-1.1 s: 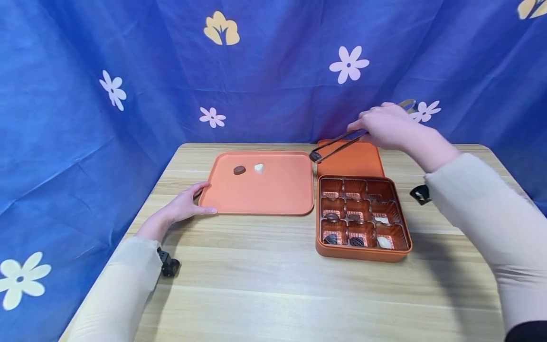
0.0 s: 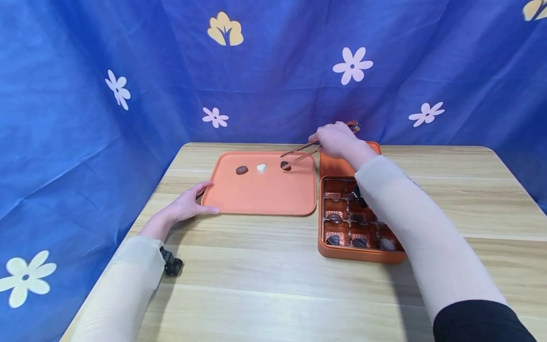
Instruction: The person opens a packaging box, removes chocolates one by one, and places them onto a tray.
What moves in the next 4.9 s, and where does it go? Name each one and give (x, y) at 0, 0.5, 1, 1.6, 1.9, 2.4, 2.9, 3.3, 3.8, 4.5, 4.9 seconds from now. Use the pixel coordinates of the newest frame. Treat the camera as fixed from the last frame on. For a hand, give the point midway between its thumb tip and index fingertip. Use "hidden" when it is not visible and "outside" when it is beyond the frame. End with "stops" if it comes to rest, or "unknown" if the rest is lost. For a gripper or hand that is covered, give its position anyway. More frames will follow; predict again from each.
metal tongs: (318, 145) (352, 140) (392, 163) (379, 184) (365, 187) (367, 188) (384, 173) (358, 159) (301, 154) (277, 163) (283, 164)
round brown chocolate: (334, 219) (334, 219) (334, 219) (334, 219) (336, 218) (335, 217) (338, 203) (309, 188) (261, 177) (244, 181) (244, 184)
right hand: (301, 144) (332, 140) (367, 167) (362, 189) (353, 191) (354, 191) (365, 177) (335, 163) (281, 156) (260, 165) (263, 165)

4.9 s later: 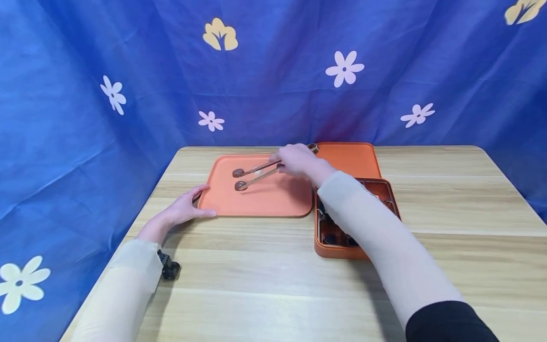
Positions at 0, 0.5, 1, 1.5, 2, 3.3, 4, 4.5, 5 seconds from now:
metal tongs: (279, 165) (331, 153) (397, 166) (404, 173) (395, 175) (401, 171) (356, 147) (308, 155) (293, 160)
square brown chocolate: (352, 218) (352, 218) (352, 218) (352, 218) (352, 218) (359, 207) (308, 176) (271, 181) (260, 181)
right hand: (259, 166) (311, 157) (376, 168) (385, 179) (378, 178) (381, 177) (337, 150) (291, 159) (276, 162)

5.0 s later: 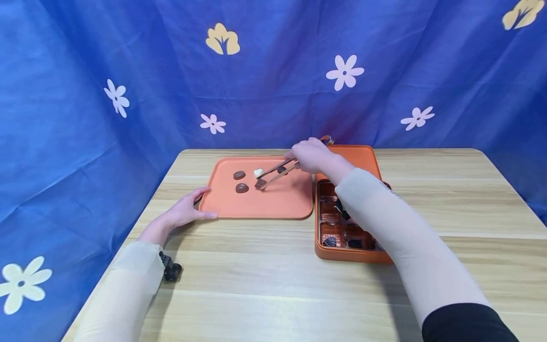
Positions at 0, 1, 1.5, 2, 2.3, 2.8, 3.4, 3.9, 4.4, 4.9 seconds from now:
metal tongs: (294, 162) (323, 168) (384, 179) (436, 171) (437, 176) (421, 184) (421, 184) (423, 184) (432, 167) (433, 176)
white rectangular chocolate: (380, 222) (380, 222) (380, 222) (380, 222) (380, 222) (380, 222) (378, 218) (379, 218) (376, 204) (381, 212)
right hand: (277, 164) (306, 171) (369, 179) (417, 174) (418, 183) (408, 189) (403, 190) (403, 192) (412, 174) (413, 181)

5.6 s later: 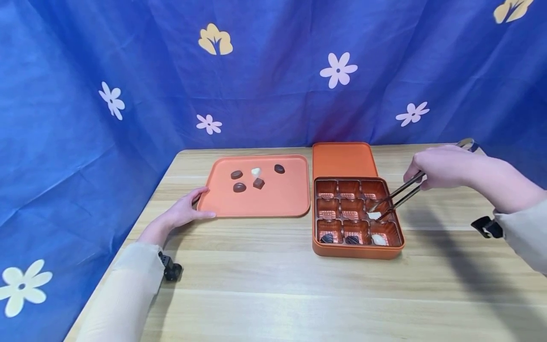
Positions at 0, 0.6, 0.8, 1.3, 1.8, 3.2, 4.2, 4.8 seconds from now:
metal tongs: (419, 181) (427, 167) (432, 156) (383, 143) (328, 147) (345, 160) (368, 205) (355, 207)
white rectangular chocolate: (374, 216) (373, 205) (372, 196) (329, 177) (287, 178) (279, 182) stops
right hand: (400, 188) (408, 174) (409, 163) (364, 146) (311, 148) (326, 163) (352, 208) (341, 214)

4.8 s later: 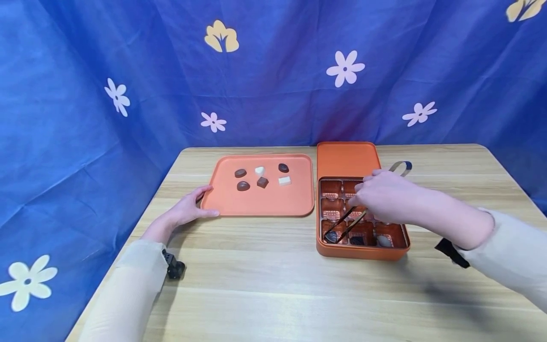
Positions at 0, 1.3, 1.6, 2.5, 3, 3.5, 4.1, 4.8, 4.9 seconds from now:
metal tongs: (361, 207) (328, 169) (300, 169) (269, 177) (282, 172) (350, 171) (419, 205) (401, 213) (401, 213)
dark heart-shaped chocolate: (331, 237) (284, 196) (263, 195) (238, 198) stops
right hand: (346, 215) (309, 172) (283, 174) (253, 181) (264, 175) (330, 174) (398, 207) (385, 220) (384, 219)

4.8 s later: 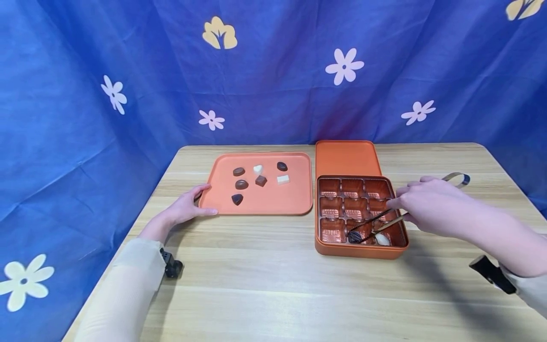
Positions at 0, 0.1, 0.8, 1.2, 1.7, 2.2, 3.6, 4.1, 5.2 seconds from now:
metal tongs: (400, 212) (400, 212) (421, 200) (413, 174) (351, 155) (307, 160) (332, 162) (407, 170) (439, 212)
dark ridged square chocolate: (354, 237) (354, 236) (358, 227) (346, 202) (298, 181) (267, 185) (258, 198) stops
right hand: (384, 219) (383, 217) (396, 203) (388, 179) (331, 158) (288, 164) (314, 165) (385, 173) (418, 217)

